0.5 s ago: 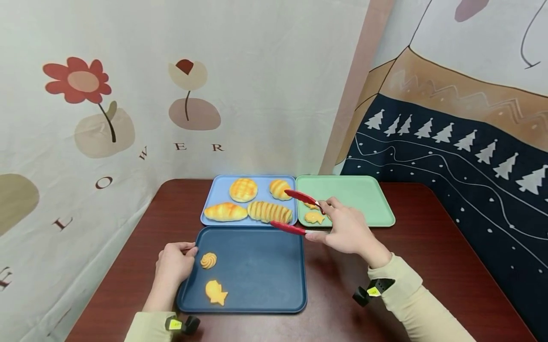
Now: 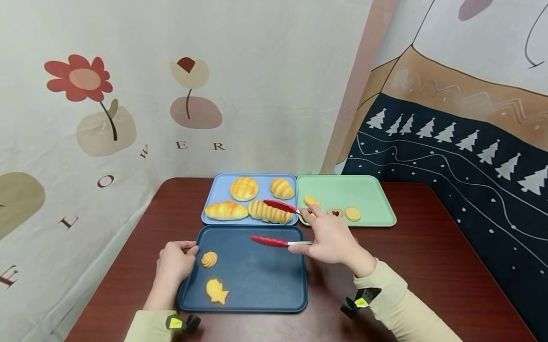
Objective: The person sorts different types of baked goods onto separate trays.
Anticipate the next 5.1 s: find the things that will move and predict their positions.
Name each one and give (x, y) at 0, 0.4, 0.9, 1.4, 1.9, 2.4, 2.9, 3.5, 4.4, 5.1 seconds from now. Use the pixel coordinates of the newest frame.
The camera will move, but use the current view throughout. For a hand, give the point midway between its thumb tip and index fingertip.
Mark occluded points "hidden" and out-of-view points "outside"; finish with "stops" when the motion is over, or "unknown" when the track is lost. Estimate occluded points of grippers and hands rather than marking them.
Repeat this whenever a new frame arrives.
red-tipped tongs: (293, 228) (281, 237) (267, 243) (258, 250) (247, 255) (243, 257) (241, 256) (242, 255) (268, 233) (298, 216)
round swirl cookie: (209, 258) (209, 258) (209, 258) (209, 258) (209, 258) (209, 258) (210, 256) (211, 254) (237, 227) (270, 207)
right hand: (287, 229) (274, 239) (259, 244) (248, 250) (238, 256) (234, 257) (234, 258) (235, 257) (261, 234) (293, 218)

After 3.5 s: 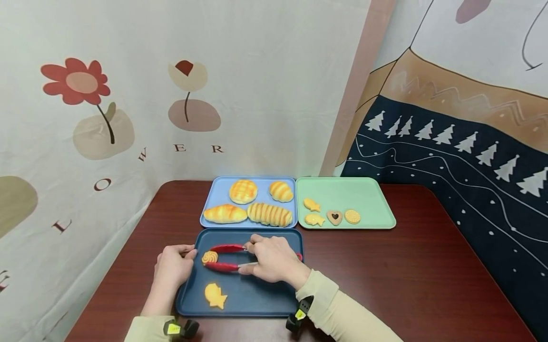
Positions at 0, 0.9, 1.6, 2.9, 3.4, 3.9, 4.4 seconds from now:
red-tipped tongs: (241, 258) (267, 236) (297, 219) (337, 208) (347, 209) (352, 210) (348, 208)
round swirl cookie: (210, 257) (235, 230) (269, 210) (312, 198) (324, 198) (330, 202) (330, 203)
right hand: (233, 260) (260, 237) (292, 221) (331, 210) (341, 211) (348, 212) (342, 211)

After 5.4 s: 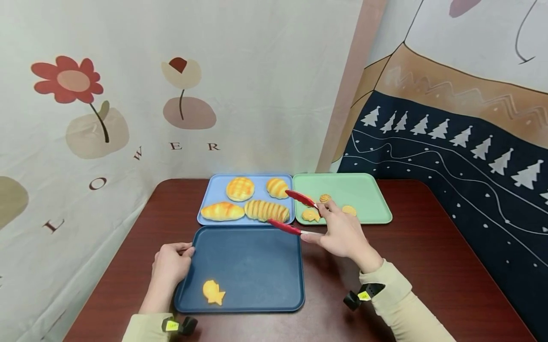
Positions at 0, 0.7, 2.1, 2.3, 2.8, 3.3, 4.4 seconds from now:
red-tipped tongs: (308, 219) (287, 238) (250, 283) (250, 284) (248, 284) (260, 268) (307, 218)
plump fish-shaped cookie: (213, 292) (213, 292) (213, 292) (213, 289) (214, 284) (227, 266) (279, 207)
right hand: (302, 220) (281, 241) (242, 284) (241, 286) (242, 288) (252, 271) (302, 220)

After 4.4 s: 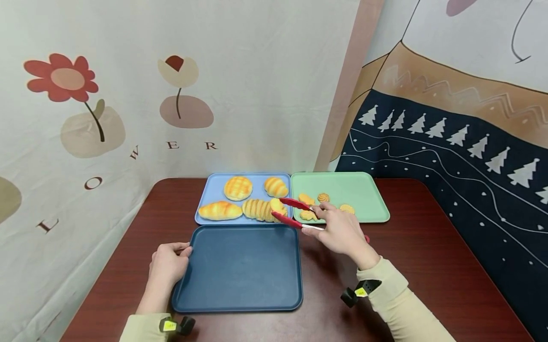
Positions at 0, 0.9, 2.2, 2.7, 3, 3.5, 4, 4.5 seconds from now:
red-tipped tongs: (305, 218) (341, 206) (362, 206) (364, 206) (363, 207) (355, 224) (344, 242) (341, 248)
plump fish-shaped cookie: (277, 206) (317, 194) (342, 194) stops
right hand: (300, 220) (335, 207) (357, 209) (358, 209) (357, 209) (352, 225) (338, 243) (334, 249)

